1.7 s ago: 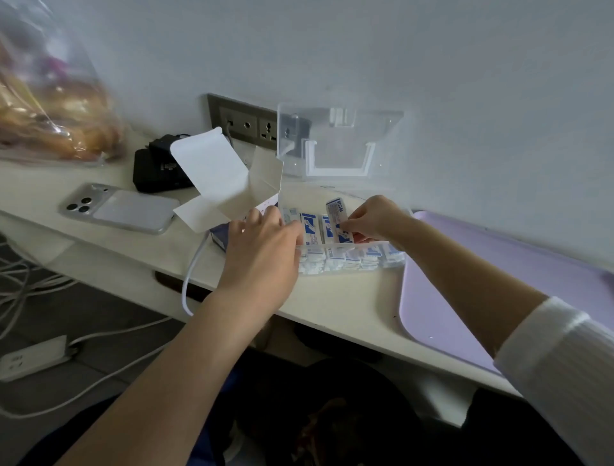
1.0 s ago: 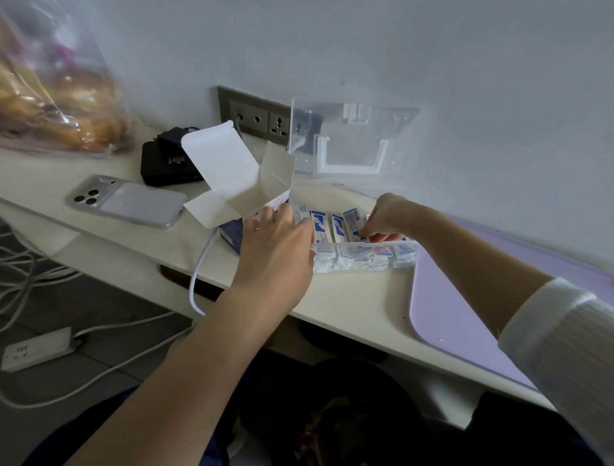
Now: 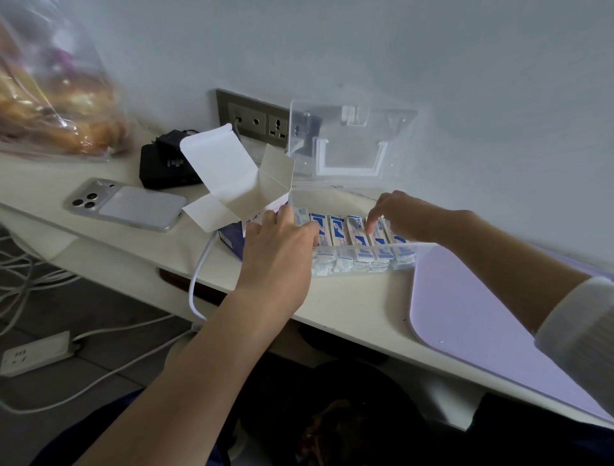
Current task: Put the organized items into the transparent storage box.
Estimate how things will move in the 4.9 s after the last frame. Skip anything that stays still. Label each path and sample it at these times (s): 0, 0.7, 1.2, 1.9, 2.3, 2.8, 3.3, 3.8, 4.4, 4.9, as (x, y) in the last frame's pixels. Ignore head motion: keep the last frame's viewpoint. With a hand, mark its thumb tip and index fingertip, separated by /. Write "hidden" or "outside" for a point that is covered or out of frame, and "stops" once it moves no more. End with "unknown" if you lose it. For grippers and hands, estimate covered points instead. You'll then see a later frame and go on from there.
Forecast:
right hand: (400, 217)/(361, 229) (398, 216)/(360, 231) (373, 218)/(360, 225) (350, 231)/(352, 242) (332, 236)/(349, 236) (342, 240)/(353, 239) (334, 243)/(349, 237) (331, 239)/(346, 236) (335, 241)/(344, 234) (364, 223)/(370, 231)

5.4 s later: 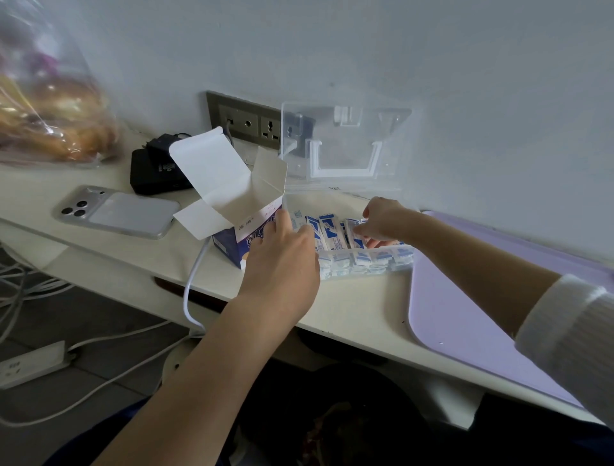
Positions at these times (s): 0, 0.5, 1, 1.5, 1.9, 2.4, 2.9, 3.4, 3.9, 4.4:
left hand: (309, 245)/(306, 242) (309, 245)/(306, 242) (308, 244)/(306, 239) (306, 241)/(303, 232) (304, 239)/(298, 235) (306, 240)/(300, 236) (307, 238)/(302, 239) (296, 201)/(289, 187) (296, 230)/(292, 218) (287, 231)/(280, 217)
right hand: (354, 229)/(361, 225) (356, 214)/(358, 214) (330, 235)/(319, 237) (323, 240)/(317, 224) (321, 234)/(322, 214) (307, 228)/(320, 218) (374, 210)/(372, 220) (338, 228)/(331, 236) (329, 227)/(325, 243) (316, 223)/(307, 235)

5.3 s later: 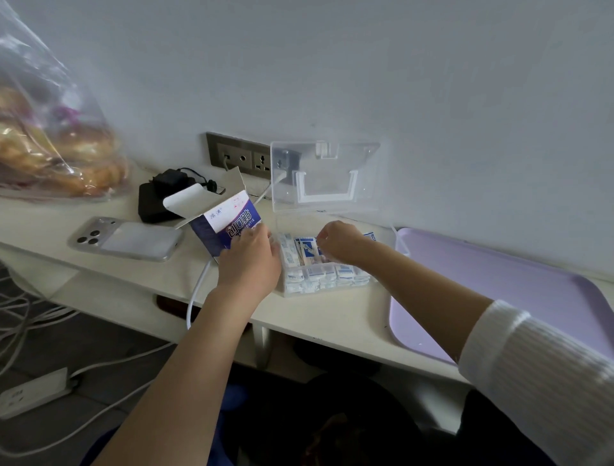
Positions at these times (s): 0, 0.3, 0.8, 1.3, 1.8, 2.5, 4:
blue and white cardboard bandage box: (223, 219) (223, 219) (223, 219) (223, 219) (223, 219) (223, 219) (225, 245)
left hand: (273, 238)/(267, 234) (285, 242)/(273, 232) (285, 243)/(273, 229) (280, 223)/(267, 213) (281, 202)/(273, 180) (307, 268)/(312, 233) (239, 212)/(230, 190)
right hand: (326, 243)/(326, 257) (316, 256)/(325, 251) (297, 257)/(313, 249) (344, 229)/(343, 238) (346, 263)/(346, 265) (382, 242)/(369, 233) (271, 256)/(277, 222)

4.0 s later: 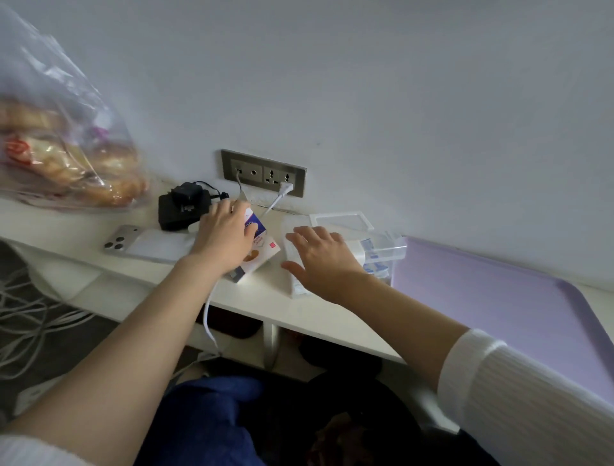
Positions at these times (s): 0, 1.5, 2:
blue and white cardboard bandage box: (248, 244) (391, 445) (362, 433)
left hand: (254, 220)/(245, 200) (337, 346)/(341, 315) (316, 336)/(321, 312)
right hand: (282, 258)/(287, 229) (385, 420)/(383, 411) (372, 426)/(360, 415)

